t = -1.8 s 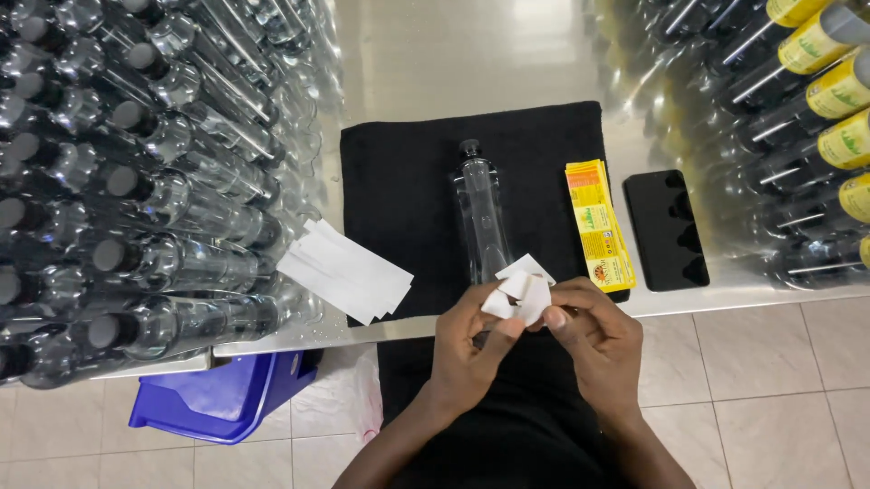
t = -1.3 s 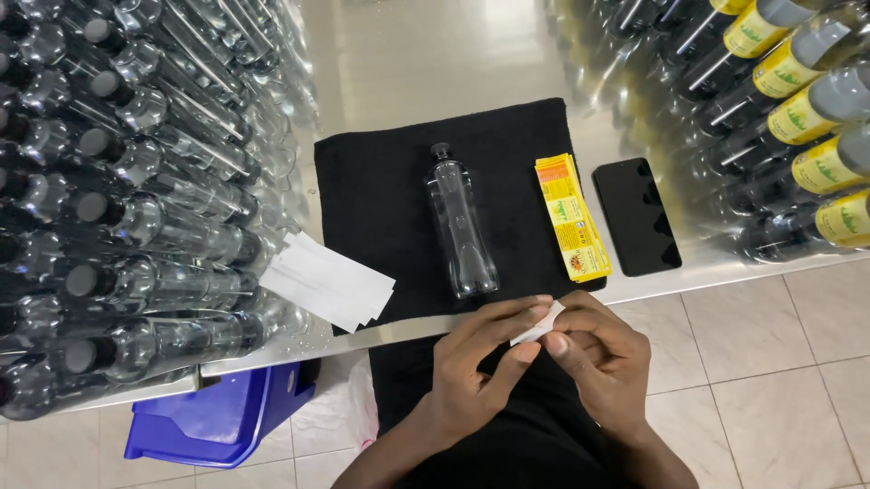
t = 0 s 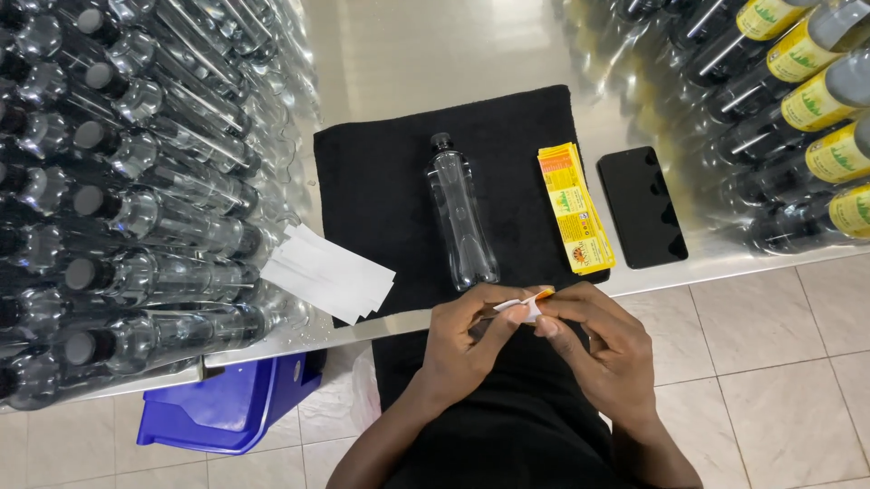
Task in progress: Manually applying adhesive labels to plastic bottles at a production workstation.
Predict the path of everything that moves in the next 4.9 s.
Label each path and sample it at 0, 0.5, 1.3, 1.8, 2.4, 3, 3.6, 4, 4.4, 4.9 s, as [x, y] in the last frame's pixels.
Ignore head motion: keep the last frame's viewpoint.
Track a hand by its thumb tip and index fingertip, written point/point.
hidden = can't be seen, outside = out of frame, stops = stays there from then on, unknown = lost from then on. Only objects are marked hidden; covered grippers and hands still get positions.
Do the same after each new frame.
yellow adhesive label: [538, 297] [535, 322] [627, 264] [542, 275] [448, 293] [468, 253] [463, 208] [462, 199] stops
white label backing paper: [519, 308] [507, 283] [295, 252] [324, 253] stops
left hand: [525, 312]/[534, 299] [488, 275]/[498, 276] [255, 230]/[253, 220] [406, 282]/[447, 296] [419, 276]/[427, 273] [438, 260]/[430, 252] [426, 208]/[412, 197] [427, 197]/[412, 180] [431, 197]/[416, 180] [433, 197]/[421, 185]
right hand: [541, 326]/[535, 306] [551, 317]/[548, 306] [664, 284]/[654, 285] [564, 321]/[548, 300] [529, 342]/[497, 327] [500, 271]/[507, 258] [492, 201]/[499, 206] [489, 190]/[494, 191] stops

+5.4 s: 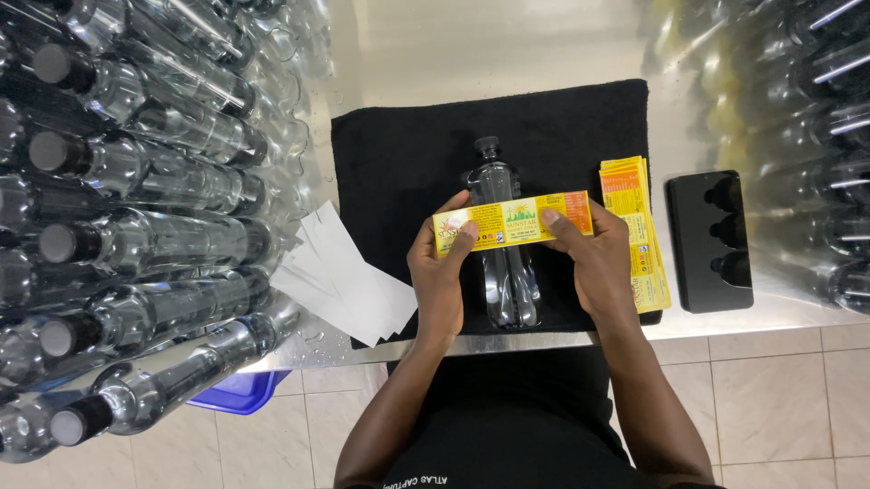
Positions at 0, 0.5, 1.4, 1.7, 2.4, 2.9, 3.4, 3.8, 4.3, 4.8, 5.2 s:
clear plastic bottle with black cap: [503, 234] [503, 234] [503, 234] [512, 239] [577, 276] [542, 304] [483, 357] [489, 350] [519, 308] [511, 322] [513, 314]
yellow adhesive label: [513, 223] [511, 222] [507, 222] [517, 228] [574, 294] [555, 365] [499, 395] [504, 391] [540, 320] [526, 346] [525, 343]
left hand: [477, 227]/[462, 202] [478, 227]/[463, 200] [484, 225]/[463, 196] [499, 236]/[483, 217] [498, 341]/[436, 284] [502, 330]/[503, 316] [440, 317]/[498, 348] [452, 344]/[524, 359] [516, 342]/[517, 254] [548, 363]/[531, 267] [555, 374]/[527, 261]
right hand: [545, 216]/[545, 210] [545, 215]/[545, 209] [527, 221]/[538, 222] [539, 225]/[547, 233] [537, 353]/[540, 280] [515, 355]/[581, 309] [498, 382]/[546, 341] [502, 390]/[542, 340] [544, 380]/[531, 302] [512, 399]/[533, 321] [509, 390]/[551, 322]

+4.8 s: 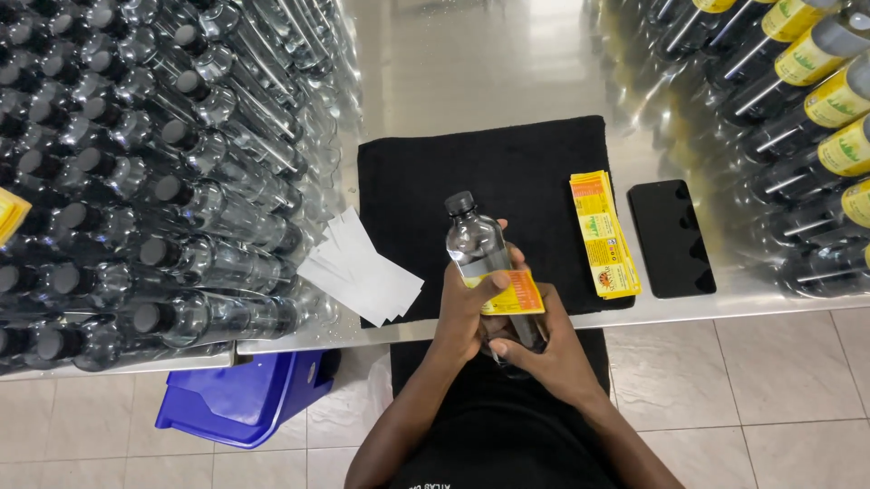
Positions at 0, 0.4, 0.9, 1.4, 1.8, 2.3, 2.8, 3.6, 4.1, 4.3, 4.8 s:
clear plastic bottle with black cap: [492, 280] [495, 274] [504, 275] [514, 276] [518, 281] [528, 282] [579, 287] [735, 22] [746, 19] [734, 22] hidden
yellow adhesive label: [503, 292] [504, 291] [507, 283] [518, 284] [523, 290] [538, 292] [570, 309] [725, 33] [741, 27] [735, 24] hidden
left hand: [511, 277]/[504, 226] [517, 286]/[502, 225] [540, 300]/[513, 236] [556, 297]/[526, 239] [551, 284]/[542, 263] [557, 275]/[544, 248] [616, 346]/[561, 239] [394, 328]/[400, 293] [386, 330]/[397, 300] [365, 336]/[362, 313] [278, 377]/[263, 374]
right hand: [493, 342]/[514, 290] [492, 339]/[528, 288] [498, 333]/[546, 285] [514, 330]/[558, 289] [519, 331]/[561, 298] [526, 326]/[572, 300] [546, 313]/[581, 268] [678, 70]/[719, 68] [692, 61]/[716, 90] [679, 80]/[711, 93] [372, 132]/[375, 106]

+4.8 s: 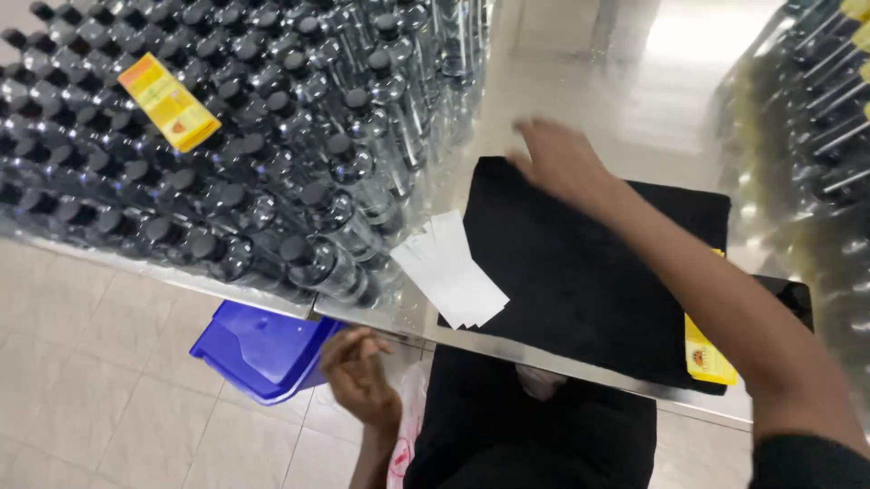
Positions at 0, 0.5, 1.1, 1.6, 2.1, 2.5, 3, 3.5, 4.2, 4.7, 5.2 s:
clear plastic bottle with black cap: [462, 24] [456, 31] [609, 198] [599, 275] [623, 279] [599, 272] [600, 275] [600, 275] [600, 275] [600, 270] [612, 276]
yellow adhesive label: hidden hidden hidden hidden hidden hidden hidden [720, 299] [705, 315] [702, 306] [735, 308]
left hand: [371, 343]/[361, 336] [408, 374]/[400, 357] [467, 357]/[453, 333] [565, 312]/[536, 269] [597, 303]/[570, 257] [575, 296]/[563, 258] [523, 303]/[523, 272] [514, 321]/[512, 286] [586, 333]/[598, 309] [627, 298]/[582, 235] [638, 299]/[584, 249]
right hand: [512, 150]/[520, 128] [441, 48]/[471, 28] [596, 214]/[607, 205] [586, 270]/[626, 240] [610, 279]/[647, 252] [582, 275]/[621, 243] [606, 287]/[630, 274] [653, 306]/[671, 289] [702, 387]/[701, 367] [741, 374]/[738, 361] [782, 375]/[790, 371]

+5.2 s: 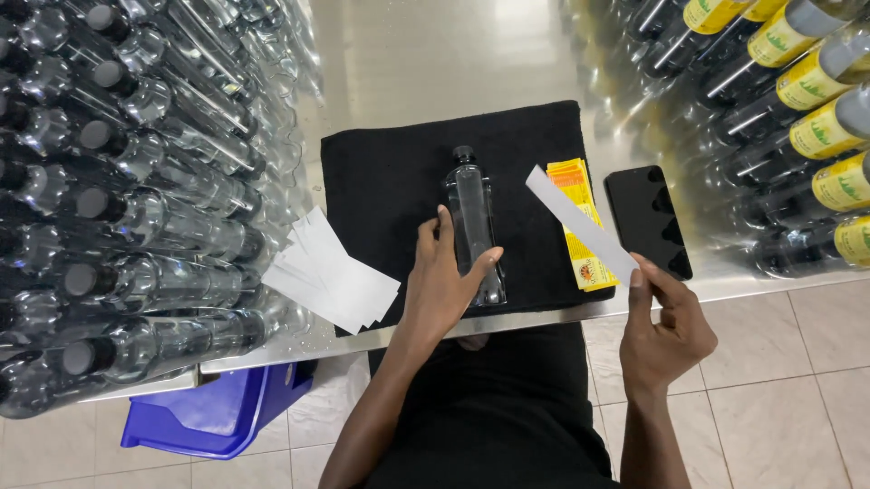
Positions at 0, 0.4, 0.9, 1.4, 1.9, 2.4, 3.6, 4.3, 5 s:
yellow adhesive label: [583, 225] [525, 251] [561, 288] [576, 301] [605, 315] [597, 309] [491, 281] [474, 291] [489, 278]
white label backing paper: [583, 225] [527, 249] [555, 280] [553, 295] [545, 310] [565, 337] [433, 279] [340, 282] [340, 282]
left hand: [499, 247]/[442, 209] [460, 241]/[462, 225] [527, 282]/[530, 270] [529, 295]/[527, 285] [534, 286]/[516, 247] [537, 342]/[541, 331] [367, 259]/[388, 261] [422, 284]/[456, 274] [446, 279]/[448, 267]
right hand: [639, 273]/[644, 267] [578, 286]/[594, 265] [534, 291]/[547, 264] [588, 289]/[589, 288] [664, 318]/[646, 300] [632, 310]/[628, 291] [582, 332]/[572, 323] [511, 350]/[495, 344] [538, 339]/[541, 285]

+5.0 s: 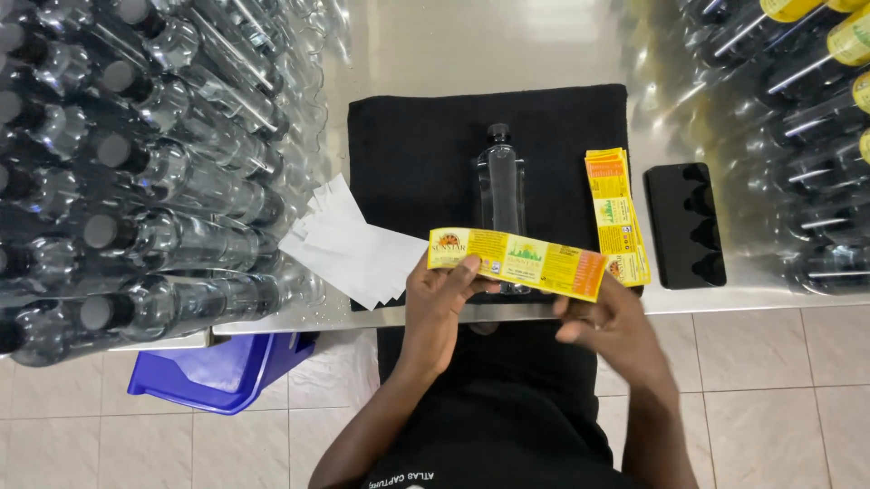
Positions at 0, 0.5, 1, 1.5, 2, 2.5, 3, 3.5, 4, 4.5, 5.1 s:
clear plastic bottle with black cap: [503, 206] [503, 206] [503, 206] [503, 206] [503, 206] [503, 206] [503, 206] [503, 206] [504, 207] [571, 220] [537, 254]
yellow adhesive label: [517, 262] [513, 242] [515, 197] [512, 194] [513, 194] [514, 194] [514, 194] [510, 192] [508, 199] [564, 231] [552, 300]
left hand: [474, 259]/[474, 246] [477, 242]/[472, 238] [480, 190]/[476, 182] [478, 187]/[475, 176] [477, 188]/[474, 176] [477, 188]/[474, 176] [477, 190]/[475, 177] [482, 187]/[477, 176] [479, 198]/[474, 179] [514, 246]/[467, 185] [499, 247]/[520, 238]
right hand: [559, 329]/[567, 273] [544, 230]/[552, 238] [538, 192]/[547, 188] [539, 189]/[550, 185] [539, 191]/[550, 185] [539, 190]/[550, 185] [539, 189]/[549, 188] [527, 191]/[541, 195] [536, 210]/[537, 195] [533, 278]/[559, 222] [509, 286]/[566, 247]

